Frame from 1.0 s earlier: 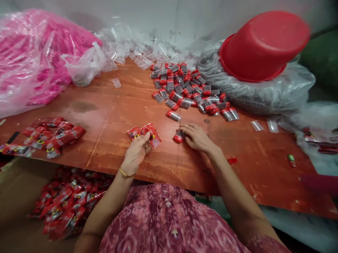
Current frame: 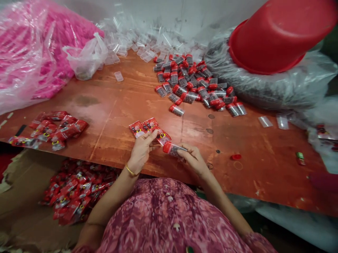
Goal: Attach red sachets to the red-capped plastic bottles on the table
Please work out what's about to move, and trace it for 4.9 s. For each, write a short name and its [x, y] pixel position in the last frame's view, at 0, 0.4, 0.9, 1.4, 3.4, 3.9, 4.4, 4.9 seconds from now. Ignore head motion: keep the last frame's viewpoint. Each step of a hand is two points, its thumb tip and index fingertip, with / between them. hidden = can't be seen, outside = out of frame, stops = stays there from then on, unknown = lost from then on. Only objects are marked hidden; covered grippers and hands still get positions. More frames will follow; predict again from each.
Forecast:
red-capped plastic bottle: [174, 150] [171, 147] [168, 142] [163, 139] hidden hidden hidden hidden
red-capped plastic bottle: [177, 110] [177, 110] [177, 110] [177, 110] [163, 102] [175, 117] stops
red-capped plastic bottle: hidden hidden hidden hidden [164, 95] [175, 107] stops
red sachet: [162, 137] [161, 133] [158, 129] [154, 131] hidden hidden hidden hidden
left hand: [160, 131]/[159, 134] [166, 136]/[162, 134] [166, 135]/[162, 132] [166, 134]/[163, 132] [81, 160]/[73, 154] [137, 134]/[134, 124] [146, 130]/[142, 121] [151, 125]/[147, 119]
right hand: [176, 152]/[176, 155] [175, 148]/[174, 152] [171, 143]/[167, 144] [165, 143]/[161, 145] [163, 105]/[161, 98] [155, 129]/[158, 124] [155, 129]/[154, 127] [158, 126]/[155, 126]

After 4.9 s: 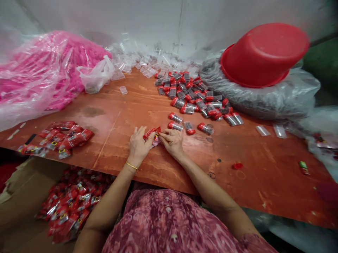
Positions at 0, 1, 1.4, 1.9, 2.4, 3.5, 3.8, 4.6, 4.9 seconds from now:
red-capped plastic bottle: [175, 126] [175, 126] [175, 126] [175, 126] [174, 130] [176, 155] [174, 152] [168, 147] [161, 145]
red sachet: hidden [163, 132] [163, 133] [156, 135] [154, 137] [162, 143] [161, 140] [155, 136] [150, 135]
left hand: [154, 134]/[149, 128] [157, 134]/[155, 131] [158, 133]/[158, 135] [155, 132]/[156, 134] [151, 132]/[152, 136] [163, 142]/[163, 142] [169, 146]/[164, 141] [165, 140]/[164, 140] [162, 139]/[163, 140]
right hand: [160, 135]/[157, 135] [167, 133]/[166, 140] [166, 135]/[164, 141] [164, 134]/[161, 141] [173, 134]/[176, 130] [174, 156]/[174, 160] [171, 153]/[171, 157] [165, 146]/[165, 151] [164, 148]/[162, 148]

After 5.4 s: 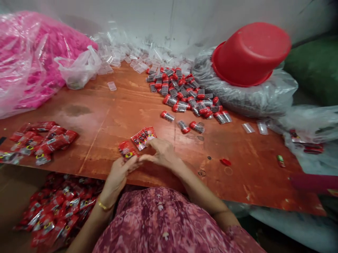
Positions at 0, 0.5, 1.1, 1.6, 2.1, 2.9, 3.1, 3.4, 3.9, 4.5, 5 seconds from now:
red-capped plastic bottle: [183, 126] [174, 139] [177, 140] [179, 139] [179, 139] [176, 138] [182, 140] [175, 155] [174, 157] [171, 156] [169, 152]
red sachet: hidden hidden [150, 133] [156, 131] [154, 140] [154, 142] [154, 140] [157, 144] [158, 145] [159, 146] [159, 138]
right hand: [145, 149]/[151, 145] [182, 143]/[171, 138] [173, 144]/[169, 143] [160, 136]/[158, 138] [163, 143]/[160, 147] [177, 143]/[179, 138] [182, 145]/[180, 144] [180, 155]/[179, 161] [178, 157]/[179, 164] [174, 156]/[176, 162] [174, 151]/[169, 153]

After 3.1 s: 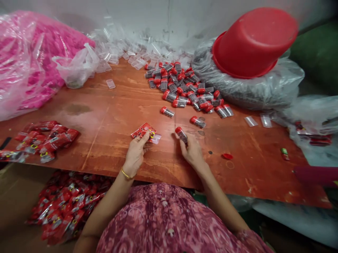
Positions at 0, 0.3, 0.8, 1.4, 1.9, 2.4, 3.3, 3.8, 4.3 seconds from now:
red-capped plastic bottle: [182, 135] [174, 150] [173, 152] [170, 151] [168, 147] [165, 143] [156, 143] [134, 143] [50, 183]
red-capped plastic bottle: [198, 122] [198, 122] [198, 122] [198, 122] [198, 122] [198, 122] [198, 122] [198, 122] [177, 132]
red sachet: [153, 136] [156, 140] [157, 141] [158, 142] [158, 134] [156, 134] [148, 133] [130, 142] [50, 180]
left hand: [152, 131]/[152, 135] [157, 134]/[156, 138] [157, 136]/[158, 138] [163, 142]/[161, 142] [164, 140]/[159, 137] [164, 141]/[159, 137] [158, 132]/[159, 134] [138, 144]/[141, 146] [80, 167]/[75, 161]
right hand: [182, 141]/[180, 140] [179, 150]/[179, 156] [177, 152]/[179, 159] [173, 151]/[175, 157] [173, 146]/[169, 148] [170, 146]/[166, 146] [163, 148]/[160, 147] [160, 137]/[164, 139] [174, 136]/[177, 127]

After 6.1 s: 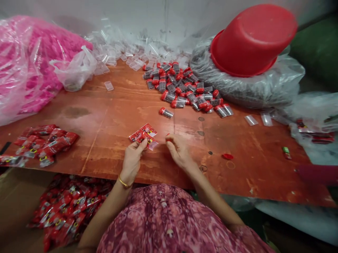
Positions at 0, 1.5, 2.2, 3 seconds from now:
red-capped plastic bottle: [172, 139] [166, 149] [162, 145] [156, 144]
left hand: [150, 139]/[148, 140] [161, 145]/[155, 143] [157, 139]/[155, 141] [155, 138]/[159, 145]
right hand: [166, 143]/[165, 141] [168, 148]/[168, 148] [162, 145]/[163, 146] [162, 145]/[161, 146]

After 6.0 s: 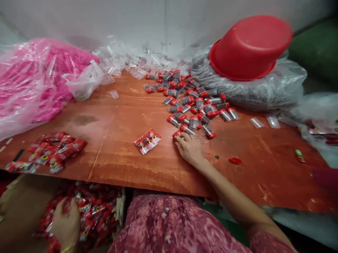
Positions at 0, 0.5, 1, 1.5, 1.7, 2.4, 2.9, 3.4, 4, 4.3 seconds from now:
red-capped plastic bottle: [178, 136] [178, 143] [178, 142] [178, 142] [178, 142] [179, 144] [178, 143] [184, 157] [180, 162] [177, 165]
red sachet: hidden hidden hidden [152, 140] [154, 138] [155, 147] [155, 145] [159, 147] [161, 151] [160, 150]
left hand: [80, 190]/[76, 186] [153, 138]/[153, 135] [153, 138]/[153, 134] [150, 135]/[150, 134] [151, 134]/[151, 132] [160, 151]/[159, 149] [156, 144]/[153, 146] [160, 145]/[160, 149] [165, 150]/[163, 150] [162, 147]/[163, 150]
right hand: [177, 141]/[175, 137] [178, 151]/[176, 145] [179, 151]/[177, 145] [180, 150]/[178, 147] [171, 149]/[169, 144] [162, 148]/[160, 155] [169, 147]/[172, 140] [183, 157]/[179, 157] [177, 163]/[174, 164] [175, 167]/[173, 167]

